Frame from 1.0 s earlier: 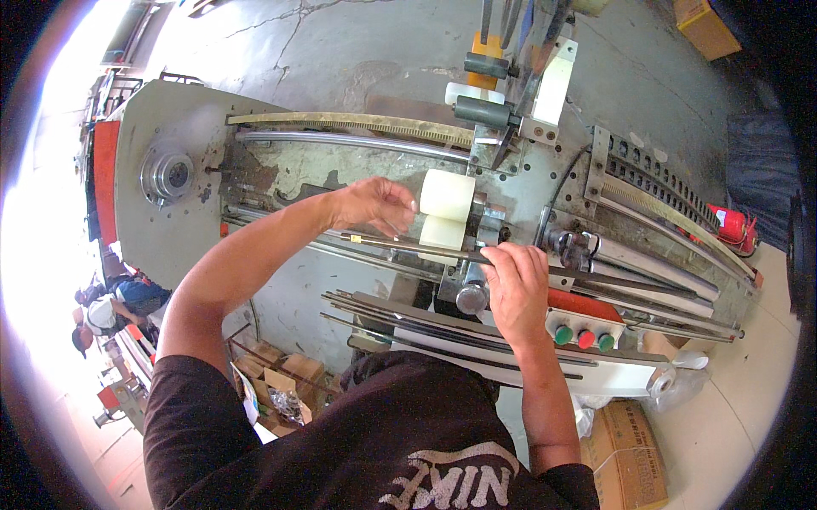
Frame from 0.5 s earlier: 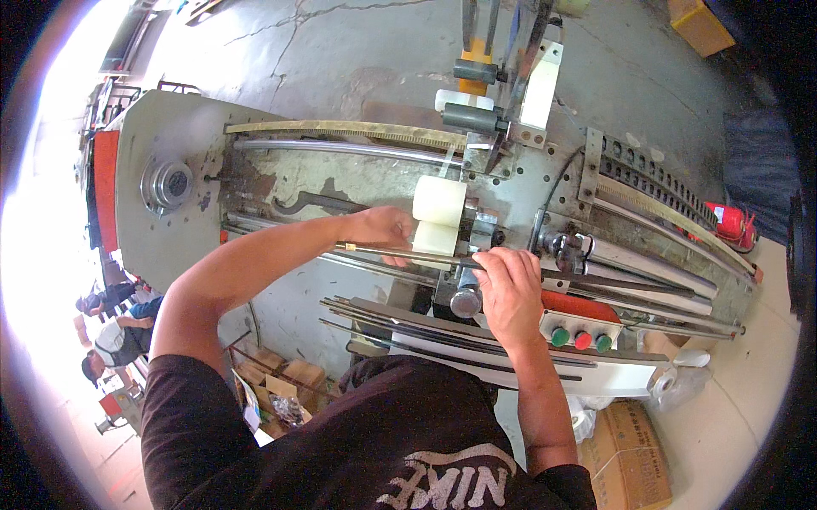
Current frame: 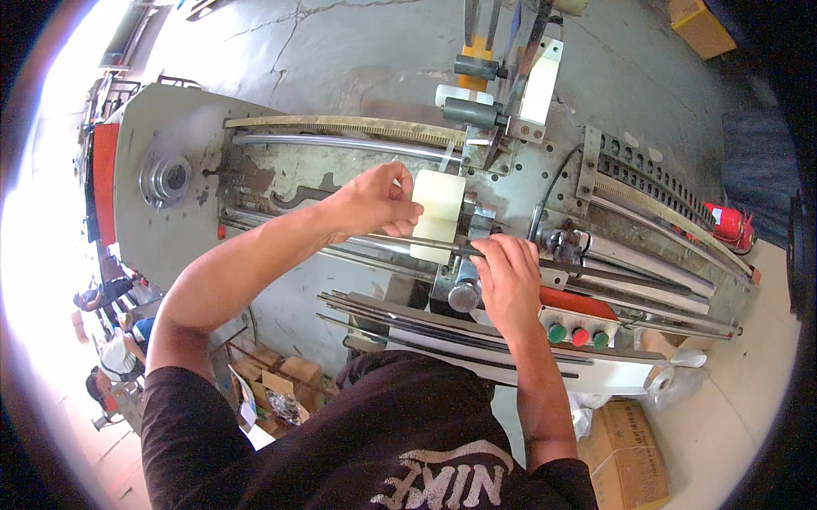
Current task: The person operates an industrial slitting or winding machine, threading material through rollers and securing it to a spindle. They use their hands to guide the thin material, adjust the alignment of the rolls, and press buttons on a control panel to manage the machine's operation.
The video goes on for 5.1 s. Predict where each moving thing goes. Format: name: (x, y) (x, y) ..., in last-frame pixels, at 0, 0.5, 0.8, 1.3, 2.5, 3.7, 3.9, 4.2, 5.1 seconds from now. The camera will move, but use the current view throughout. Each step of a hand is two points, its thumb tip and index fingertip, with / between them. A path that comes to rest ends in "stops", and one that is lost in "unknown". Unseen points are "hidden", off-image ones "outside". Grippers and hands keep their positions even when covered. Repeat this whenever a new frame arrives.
long black rod with brass tip: (517, 258) (515, 246) (510, 253) (509, 252) (509, 246) (540, 237) (541, 238) (540, 239) (497, 233)
left hand: (422, 210)/(405, 198) (438, 252)/(421, 235) (429, 249)/(417, 221) (429, 244)/(426, 230) (429, 229)/(438, 196) (427, 258)/(444, 213) (430, 259)/(448, 213) (433, 255)/(447, 212) (423, 236)/(436, 206)
right hand: (477, 260)/(480, 245) (477, 245)/(479, 231) (476, 255)/(478, 236) (478, 253)/(480, 235) (486, 246)/(493, 238) (536, 300)/(568, 273) (580, 353)/(615, 342) (581, 334)/(602, 316) (424, 338)/(428, 322)

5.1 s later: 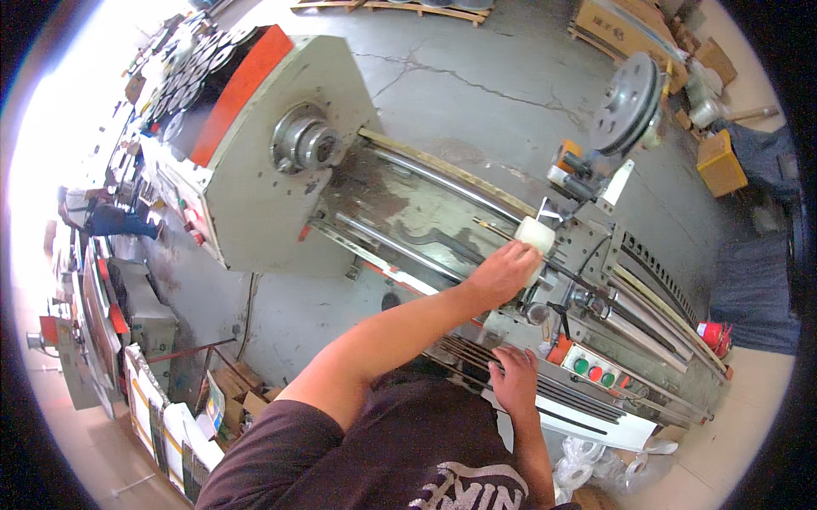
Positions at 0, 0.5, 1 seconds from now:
long black rod with brass tip: (577, 279) (497, 230) (459, 209)
left hand: (522, 275)/(538, 254) (420, 217)/(436, 199) (350, 195)/(366, 165)
right hand: (488, 366)/(494, 353) (418, 320)/(422, 305) (434, 291)/(462, 271)

